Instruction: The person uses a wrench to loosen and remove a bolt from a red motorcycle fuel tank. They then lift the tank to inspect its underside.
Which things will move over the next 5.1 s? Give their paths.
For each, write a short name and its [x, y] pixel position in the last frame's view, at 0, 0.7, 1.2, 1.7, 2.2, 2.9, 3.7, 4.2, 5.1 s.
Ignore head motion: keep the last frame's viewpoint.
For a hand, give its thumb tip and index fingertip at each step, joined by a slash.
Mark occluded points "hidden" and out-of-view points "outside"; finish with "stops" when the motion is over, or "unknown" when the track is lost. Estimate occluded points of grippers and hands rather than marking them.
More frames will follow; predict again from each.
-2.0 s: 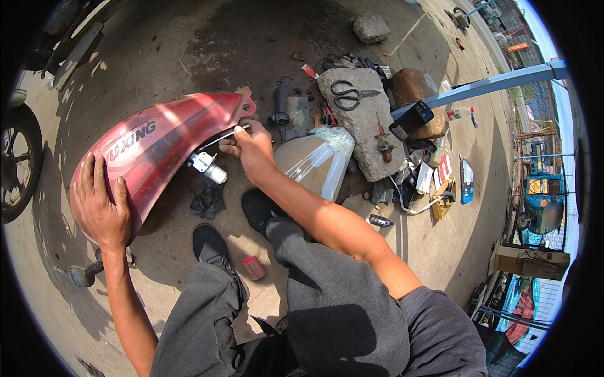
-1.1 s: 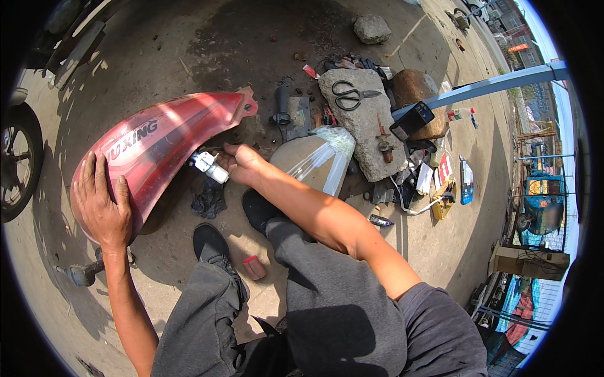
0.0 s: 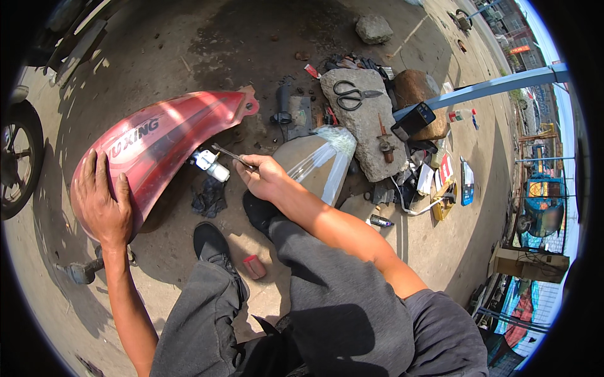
silver open-end wrench: [235, 157] [241, 166] [213, 203] [203, 226] [196, 191] [186, 184] [186, 186] [192, 189] [191, 190]
right hand: [245, 155]/[243, 157] [245, 157]/[241, 167] [227, 211]/[216, 211] [197, 230]/[198, 231] [192, 191]/[193, 195] [186, 177]/[179, 185] [184, 182]/[179, 189] [186, 189]/[186, 194] [184, 191]/[184, 194]

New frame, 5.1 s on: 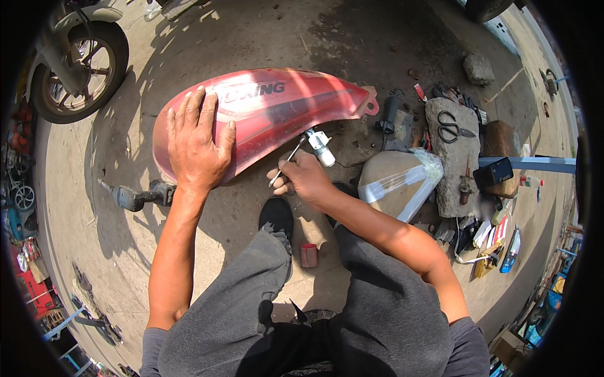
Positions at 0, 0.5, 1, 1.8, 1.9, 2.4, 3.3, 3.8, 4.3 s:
right hand: [281, 160]/[277, 163] [284, 158]/[277, 163] [281, 157]/[275, 162] [283, 155]/[275, 161] [286, 151]/[277, 157] [280, 158]/[276, 164] [280, 159]/[276, 163] [287, 156]/[281, 163] [290, 146]/[283, 153]

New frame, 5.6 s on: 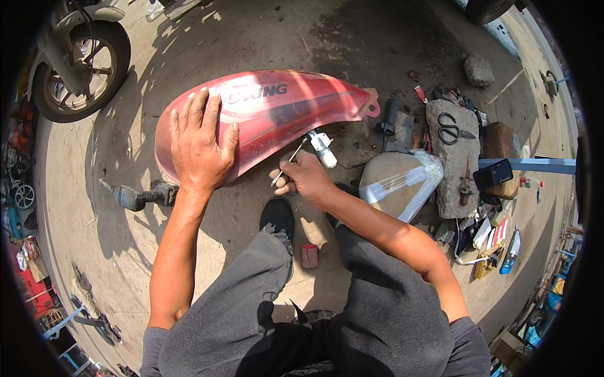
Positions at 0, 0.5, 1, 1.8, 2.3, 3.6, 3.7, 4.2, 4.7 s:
silver open-end wrench: [289, 162] [289, 163] [290, 158] [284, 160] [284, 161] [480, 188] [483, 189] [493, 187] [470, 188]
right hand: [282, 160]/[277, 166] [284, 159]/[279, 166] [289, 153]/[281, 158] [279, 155]/[273, 163] [276, 161]/[272, 168] [491, 177]/[486, 183] [493, 180]/[488, 184] [503, 177]/[496, 174] [482, 175]/[469, 176]

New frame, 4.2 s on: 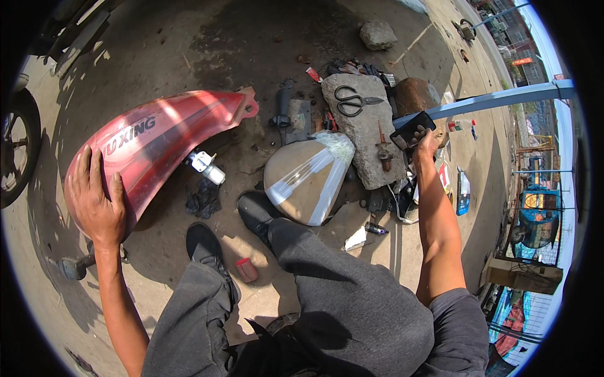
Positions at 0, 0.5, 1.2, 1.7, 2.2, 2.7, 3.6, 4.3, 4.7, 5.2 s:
silver open-end wrench: [417, 140] [388, 150] [227, 214] [193, 214] [192, 203] [195, 200] [187, 190] [186, 189] [179, 188] [186, 188]
right hand: [426, 128]/[417, 127] [398, 133]/[383, 139] [220, 221]/[227, 222] [188, 217]/[194, 223] [186, 203]/[190, 210] [191, 197]/[193, 204] [180, 185]/[179, 193] [179, 188]/[179, 194] [176, 181]/[172, 189] [179, 187]/[178, 193]

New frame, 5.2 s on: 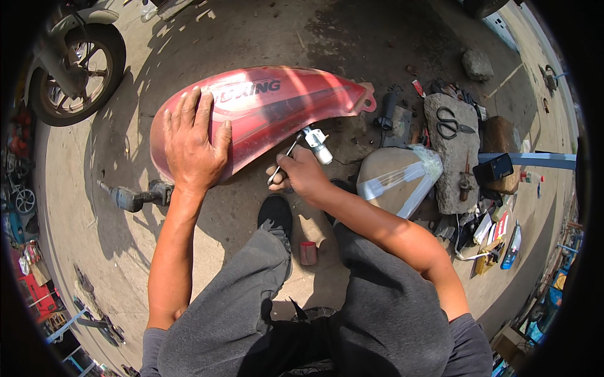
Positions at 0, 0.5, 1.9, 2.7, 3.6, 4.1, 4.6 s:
right hand: [279, 155]/[276, 160] [286, 147]/[280, 155] [291, 141]/[285, 148] [287, 149]/[282, 159] [273, 156]/[269, 163] [280, 146]/[273, 156] [274, 147]/[268, 157]

